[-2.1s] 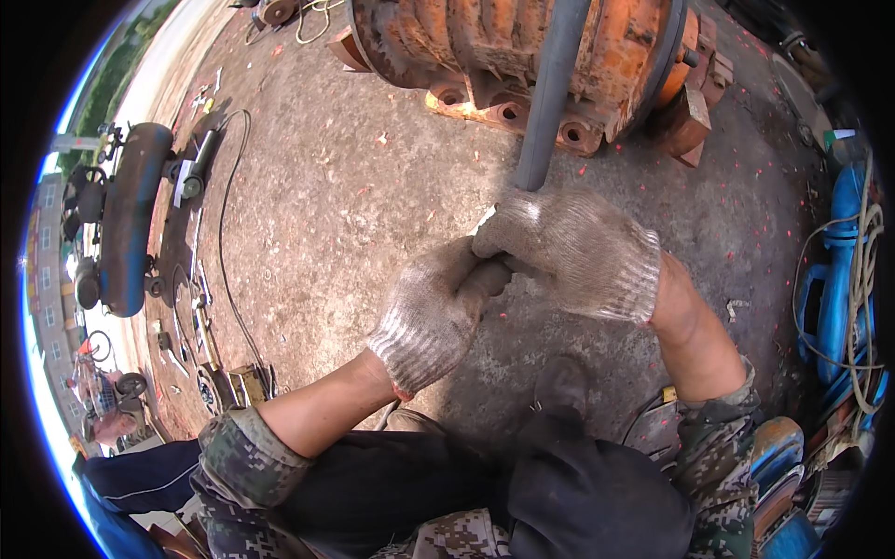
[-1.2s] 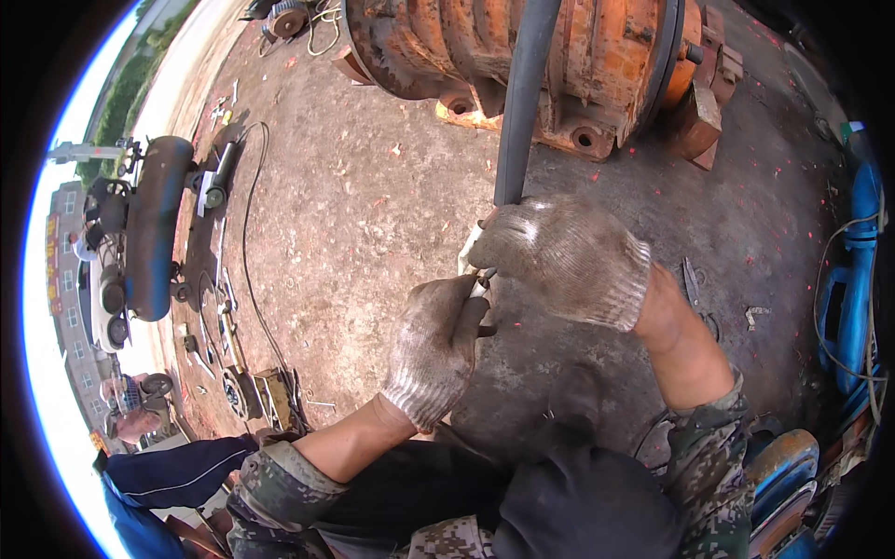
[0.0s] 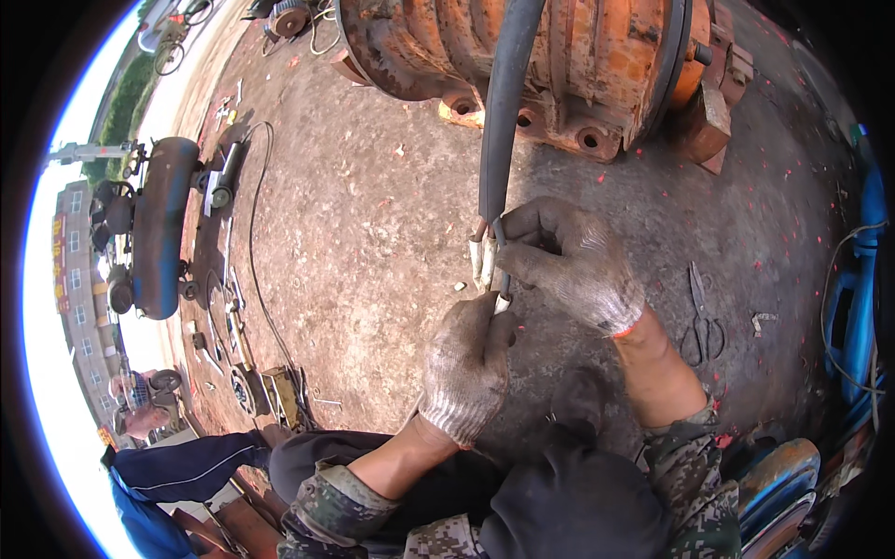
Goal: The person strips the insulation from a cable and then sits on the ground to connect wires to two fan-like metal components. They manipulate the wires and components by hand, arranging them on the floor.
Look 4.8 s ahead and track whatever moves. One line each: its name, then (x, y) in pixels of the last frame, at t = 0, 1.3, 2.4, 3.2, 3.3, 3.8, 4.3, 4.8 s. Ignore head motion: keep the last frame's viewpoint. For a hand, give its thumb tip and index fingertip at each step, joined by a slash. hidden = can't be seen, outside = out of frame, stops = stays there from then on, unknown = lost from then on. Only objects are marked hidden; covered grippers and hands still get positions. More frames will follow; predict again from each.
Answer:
thick gray motor cable with white-sleeved wires: (495, 170) (459, 167) (512, 159) (512, 159) (514, 159) (504, 158) (512, 153) (514, 155)
long gray power cable: hidden hidden (407, 387) (399, 411) (400, 411) (404, 411) (405, 388) (402, 398)
left hand: (500, 318)/(500, 301) (422, 328)/(435, 302) (502, 357)/(500, 338) (484, 346)/(511, 359) (487, 348)/(512, 360) (492, 340)/(503, 343) (501, 347)/(501, 336) (508, 351)/(501, 332)
right hand: (506, 258)/(505, 240) (470, 338)/(476, 322) (498, 303)/(501, 305) (501, 307)/(510, 291) (502, 304)/(508, 285) (485, 298)/(498, 279) (492, 311)/(507, 312) (500, 294)/(508, 297)

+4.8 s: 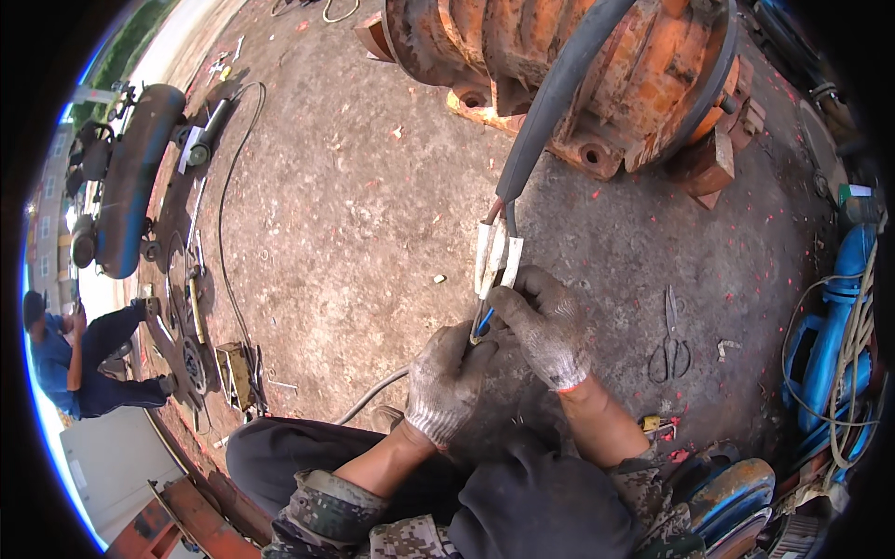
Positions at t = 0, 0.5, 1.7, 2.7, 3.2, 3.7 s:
thick gray motor cable with white-sleeved wires: (524, 157) (529, 165) (533, 173) (546, 181) (532, 176) (529, 169)
left hand: (488, 350)/(482, 330) (480, 323)/(475, 298) (486, 304)/(486, 295) (484, 305)/(483, 299) (490, 304)/(490, 299) (483, 272)/(489, 273)
right hand: (493, 292)/(497, 296) (529, 260)/(516, 258) (505, 298)/(509, 296) (514, 267)/(531, 239) (517, 258)/(526, 265) (508, 286)/(513, 279)

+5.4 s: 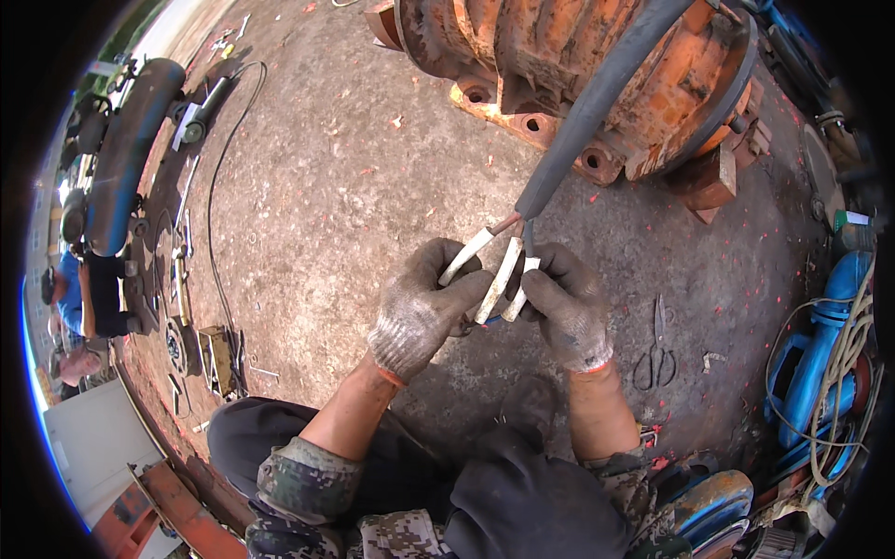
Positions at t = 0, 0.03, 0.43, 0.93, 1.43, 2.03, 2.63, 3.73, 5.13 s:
thick gray motor cable with white-sleeved wires: (548, 173) (547, 173) (539, 170) (550, 155) (589, 157) (589, 157) (589, 157) (589, 157) hidden
long gray power cable: hidden hidden hidden (460, 323) (366, 454) stops
left hand: (485, 276)/(476, 275) (485, 274)/(477, 273) (483, 272)/(480, 266) (452, 247)/(457, 241) (359, 352)/(364, 327) (414, 430)/(402, 413) (463, 530)/(468, 516) outside (482, 531)/(491, 535)
right hand: (524, 277)/(515, 268) (521, 278)/(514, 266) (507, 281)/(510, 265) (531, 277)/(522, 264) (483, 393)/(484, 382) (487, 396)/(486, 387) (521, 387)/(528, 373) (656, 461)/(666, 455) (288, 501)/(301, 493)

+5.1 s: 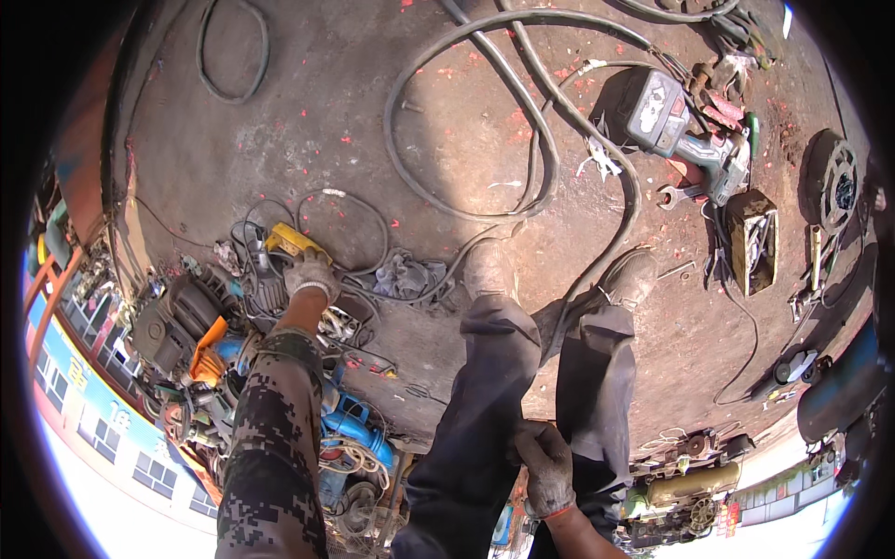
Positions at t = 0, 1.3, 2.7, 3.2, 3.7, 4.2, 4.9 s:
long gray power cable: (517, 105) outside hidden hidden hidden hidden hidden
left hand: (342, 271)/(323, 252) (431, 522)/(419, 503) (279, 453)/(278, 406) (314, 433)/(330, 423) (229, 392)/(244, 370) (55, 210)/(70, 201) unknown
right hand: (520, 437)/(517, 427) (665, 495)/(616, 489) unknown

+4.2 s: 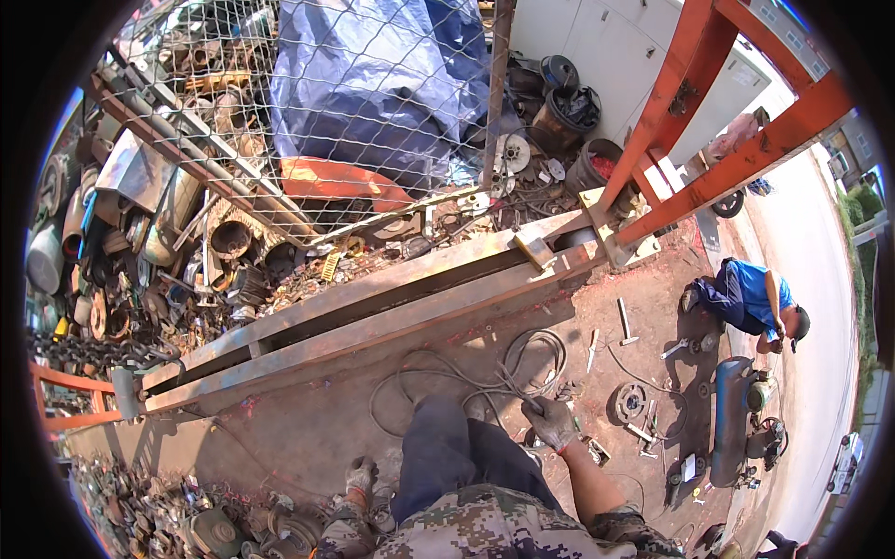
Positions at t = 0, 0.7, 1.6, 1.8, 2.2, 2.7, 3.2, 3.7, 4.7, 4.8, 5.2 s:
long gray power cable: (496, 384) (514, 316) (519, 299) (517, 297) (524, 310) (529, 337) (530, 347) (528, 386) (526, 375) (527, 377) (515, 376)
black cable: hidden (432, 237) (466, 219) (461, 219) (433, 195) (408, 192) (409, 203) (412, 208) (352, 270) (332, 289) (294, 330)
white fan impeller with broken hole: hidden (477, 200) (477, 200) (477, 200) (454, 206) (427, 210) (432, 219) (404, 234) (315, 298) (297, 320) (241, 383)
left hand: (368, 458)/(370, 458) (415, 252)/(414, 253) (461, 227)/(455, 213) (453, 225)/(450, 217) (416, 213)/(419, 211) (385, 196)/(388, 195) (387, 209)/(390, 206) (374, 216)/(379, 211) (273, 294)/(277, 289) (240, 305)/(243, 301) (222, 376)/(223, 372)
right hand: (522, 407)/(528, 408) (483, 281)/(487, 278) (472, 292)/(477, 287) (470, 294)/(474, 284) (463, 279)/(468, 278) (464, 266)/(468, 272) (441, 307)/(446, 306) (413, 393)/(416, 392) (474, 420)/(478, 418) (466, 406)/(470, 406) (466, 407)/(473, 404)

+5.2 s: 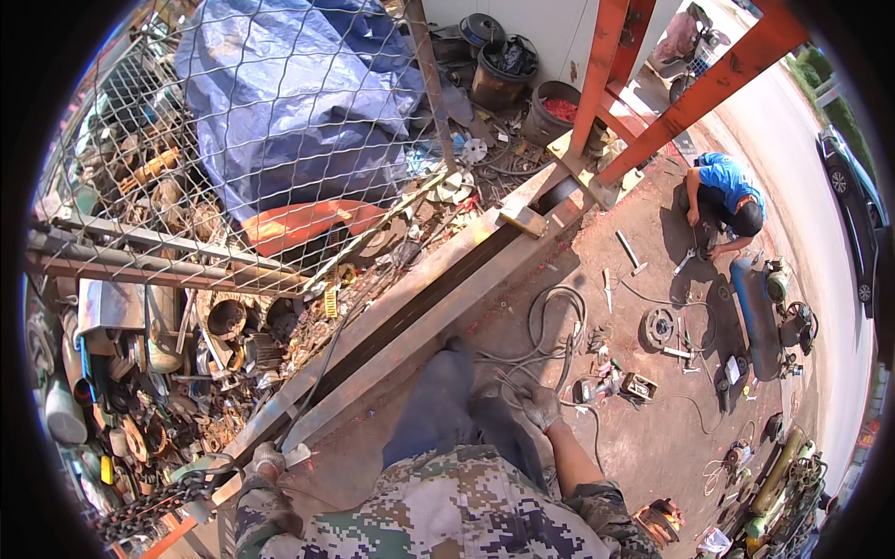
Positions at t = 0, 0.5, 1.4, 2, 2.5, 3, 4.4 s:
long gray power cable: (548, 349) (536, 315) (542, 285) (521, 258) (516, 252) (522, 259) (520, 408)
black cable: (322, 375) (364, 334) (399, 284) (411, 282) (411, 282) (414, 267) (341, 390)
white fan impeller with broken hole: (296, 454) (390, 275) (460, 216) (456, 218) (459, 237) (458, 216) (431, 520)
off-white fan impeller: hidden (435, 182) (435, 182) (435, 182) (446, 196) (430, 215) (356, 459)
left hand: (275, 449)/(274, 445) (378, 330)/(376, 331) (395, 263)/(389, 259) (430, 223)/(428, 225) (431, 226)/(431, 223) (405, 241)/(408, 240) (317, 456)/(321, 451)
right hand: (512, 395)/(518, 389) (471, 331)/(478, 326) (485, 248)/(489, 245) (477, 250)/(484, 250) (474, 252)/(478, 249) (472, 255)/(480, 251) (429, 467)/(435, 465)

